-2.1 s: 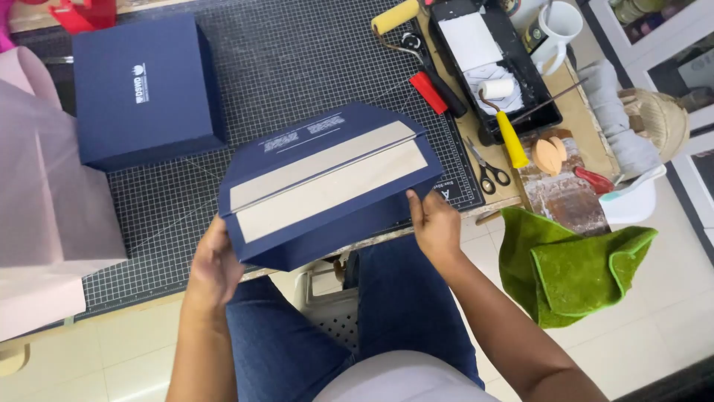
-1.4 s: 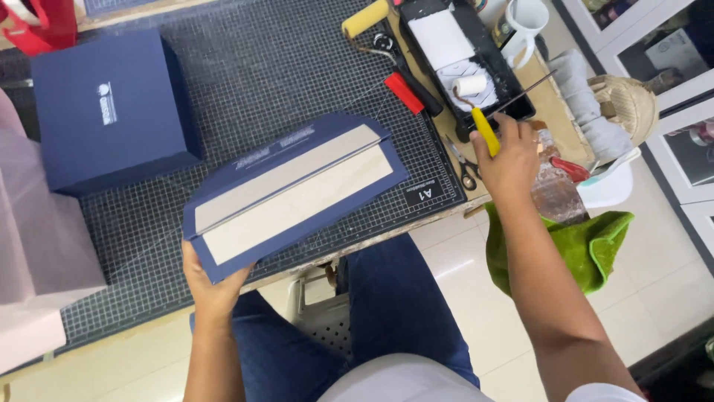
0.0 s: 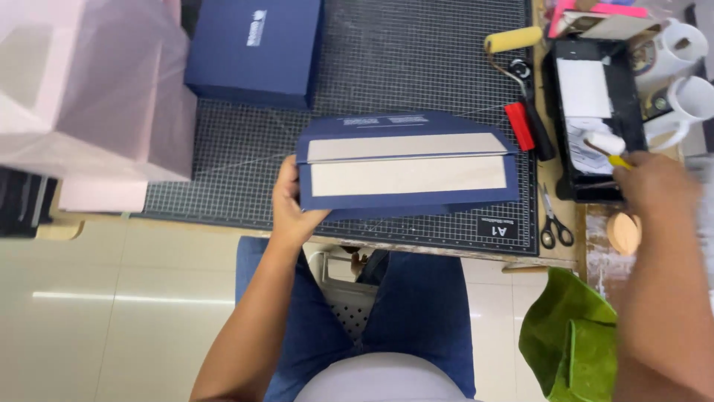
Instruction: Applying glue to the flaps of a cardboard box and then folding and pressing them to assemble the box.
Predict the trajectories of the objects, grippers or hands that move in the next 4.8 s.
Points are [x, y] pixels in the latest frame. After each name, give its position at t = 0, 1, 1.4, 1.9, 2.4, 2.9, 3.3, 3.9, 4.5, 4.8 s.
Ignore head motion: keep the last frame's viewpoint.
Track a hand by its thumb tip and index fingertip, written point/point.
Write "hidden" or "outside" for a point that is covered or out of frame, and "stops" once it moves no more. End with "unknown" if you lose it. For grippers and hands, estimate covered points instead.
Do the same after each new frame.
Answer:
navy cardboard box with beige panels: [407, 165] [389, 168] [386, 175] [398, 174] [402, 169] [389, 171] [384, 170] [384, 170] [388, 172] [396, 172]
white glue roller with yellow handle: [614, 160] [573, 186] [473, 192] [544, 190] [601, 193] [617, 123] [632, 129] [622, 149] [625, 132] [632, 142]
left hand: [337, 196]/[316, 154] [337, 191]/[315, 156] [337, 195]/[317, 160] [338, 197]/[318, 164] [334, 196]/[313, 158] [327, 202]/[301, 168] [321, 196]/[298, 168] [319, 195]/[299, 169] [322, 200]/[302, 165] [326, 206]/[302, 162]
right hand: [619, 173]/[623, 161] [618, 206]/[600, 166] [513, 208]/[472, 171] [586, 205]/[552, 169] [645, 220]/[616, 173] [623, 134]/[626, 122] [641, 140]/[643, 128] [625, 156]/[628, 155] [629, 138]/[635, 137] [634, 148]/[643, 149]

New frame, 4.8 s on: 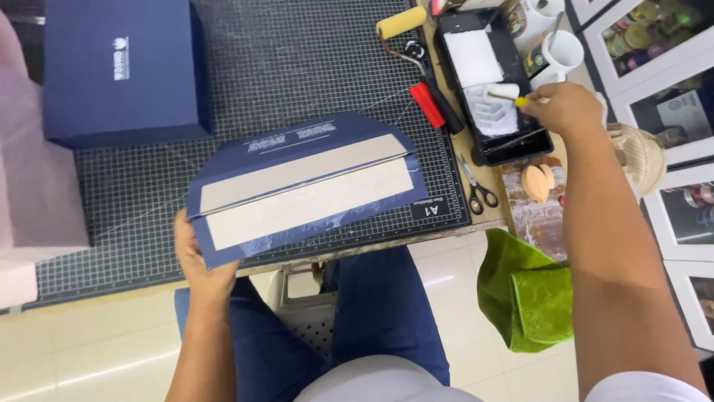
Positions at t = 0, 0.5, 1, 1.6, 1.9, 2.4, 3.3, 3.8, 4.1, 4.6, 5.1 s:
navy cardboard box with beige panels: [307, 188] [311, 189] [312, 193] [308, 193] [313, 192] [298, 199] [287, 211] [285, 211] [293, 207] [307, 200] [303, 200]
white glue roller with yellow handle: [520, 102] [444, 186] [417, 194] [477, 172] [414, 200] [420, 192] [274, 242] [263, 240] [443, 171] [418, 191] [385, 201]
left hand: [240, 244]/[201, 203] [248, 240]/[217, 211] [251, 242]/[217, 209] stops
right hand: [522, 107]/[531, 106] [493, 193]/[448, 170] [464, 200]/[425, 186] [522, 185]/[482, 156] [458, 212]/[417, 183] [464, 197]/[419, 175] [319, 247]/[271, 224] [309, 242]/[267, 227] [483, 168]/[450, 151] [463, 198]/[417, 174] [428, 206]/[390, 189]

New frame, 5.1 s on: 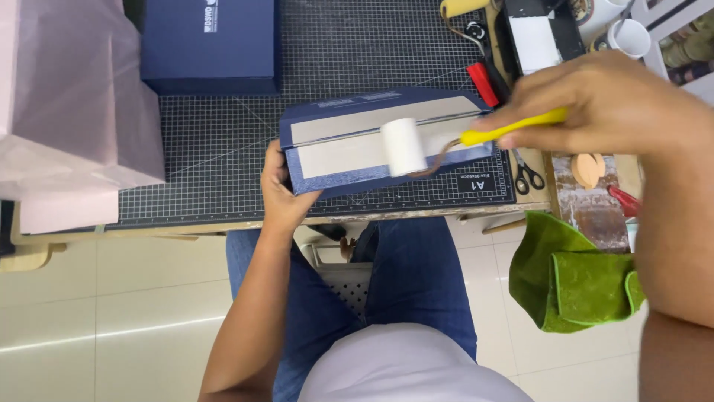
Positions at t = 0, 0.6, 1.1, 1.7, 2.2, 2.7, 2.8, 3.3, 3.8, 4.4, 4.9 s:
navy cardboard box with beige panels: [379, 142] [382, 139] [379, 142] [377, 139] [377, 141] [368, 141] [369, 141] [383, 136] [381, 136] [395, 133] [388, 137]
white glue roller with yellow handle: [466, 138] [583, 132] [525, 157] [545, 182] [376, 174] [343, 174] [343, 180] [598, 138] [574, 123] [564, 127] [564, 127]
right hand: [509, 144]/[472, 127] [625, 153]/[594, 113] [544, 182]/[545, 156] [572, 215]/[569, 179] [423, 178]/[390, 155] [395, 178]/[362, 156] [393, 177]/[354, 163] [640, 149]/[622, 122] [575, 128]/[583, 121] [279, 211]/[298, 146] [306, 187]/[316, 146]

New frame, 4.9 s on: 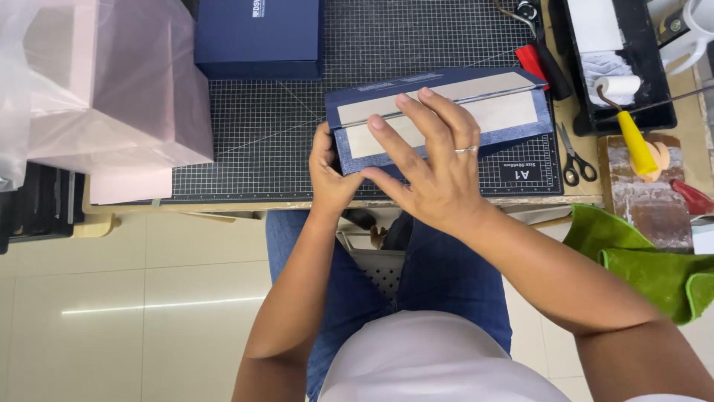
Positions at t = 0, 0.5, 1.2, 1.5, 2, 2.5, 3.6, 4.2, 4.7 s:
navy cardboard box with beige panels: [441, 118] [436, 122] [438, 120] [436, 118] [435, 118] [433, 128] [416, 147] [412, 132] [416, 125]
green cloth: [641, 266] [641, 266] [617, 273] [631, 274] [631, 275] [598, 271] stops
left hand: [375, 160]/[349, 121] [376, 152]/[350, 120] [377, 149]/[352, 118] [376, 149]/[350, 117] [373, 153]/[351, 126] [371, 177]/[343, 141] [353, 187]/[323, 156] [361, 170]/[322, 131] [362, 160]/[331, 121]
right hand: [359, 164]/[374, 121] [493, 136]/[540, 94] [657, 242]/[697, 269] [677, 250]/outside [684, 290]/[681, 273] outside outside outside [688, 79]/[706, 102]

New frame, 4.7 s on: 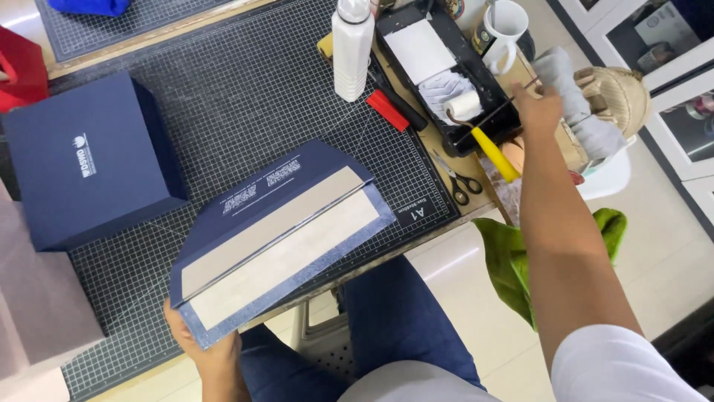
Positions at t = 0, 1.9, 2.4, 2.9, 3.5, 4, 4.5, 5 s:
thin dark glue stick: [504, 104] [353, 0] outside outside outside [421, 11] [415, 11] [280, 226]
left hand: [232, 312]/[183, 286] [239, 310]/[200, 283] [247, 307]/[208, 286] [247, 308]/[206, 286] [237, 313]/[199, 285] [235, 311]/[199, 285] [239, 307]/[199, 281] [241, 305]/[199, 277]
right hand: [513, 80]/[538, 89] outside unknown

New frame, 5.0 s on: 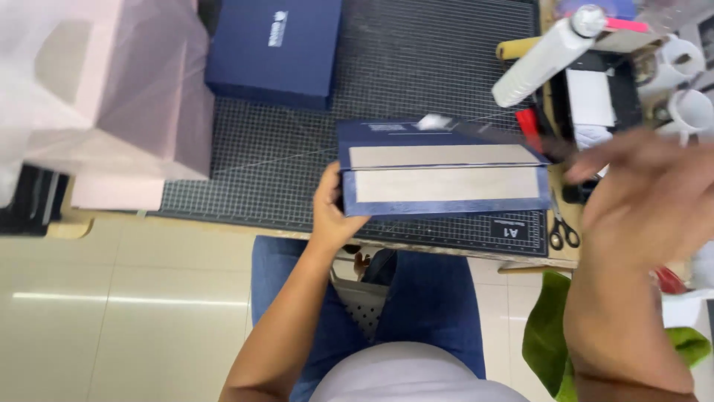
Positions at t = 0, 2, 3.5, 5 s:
thin dark glue stick: [519, 136] [608, 13] hidden [636, 43]
right hand: [690, 164]/[660, 183] outside unknown

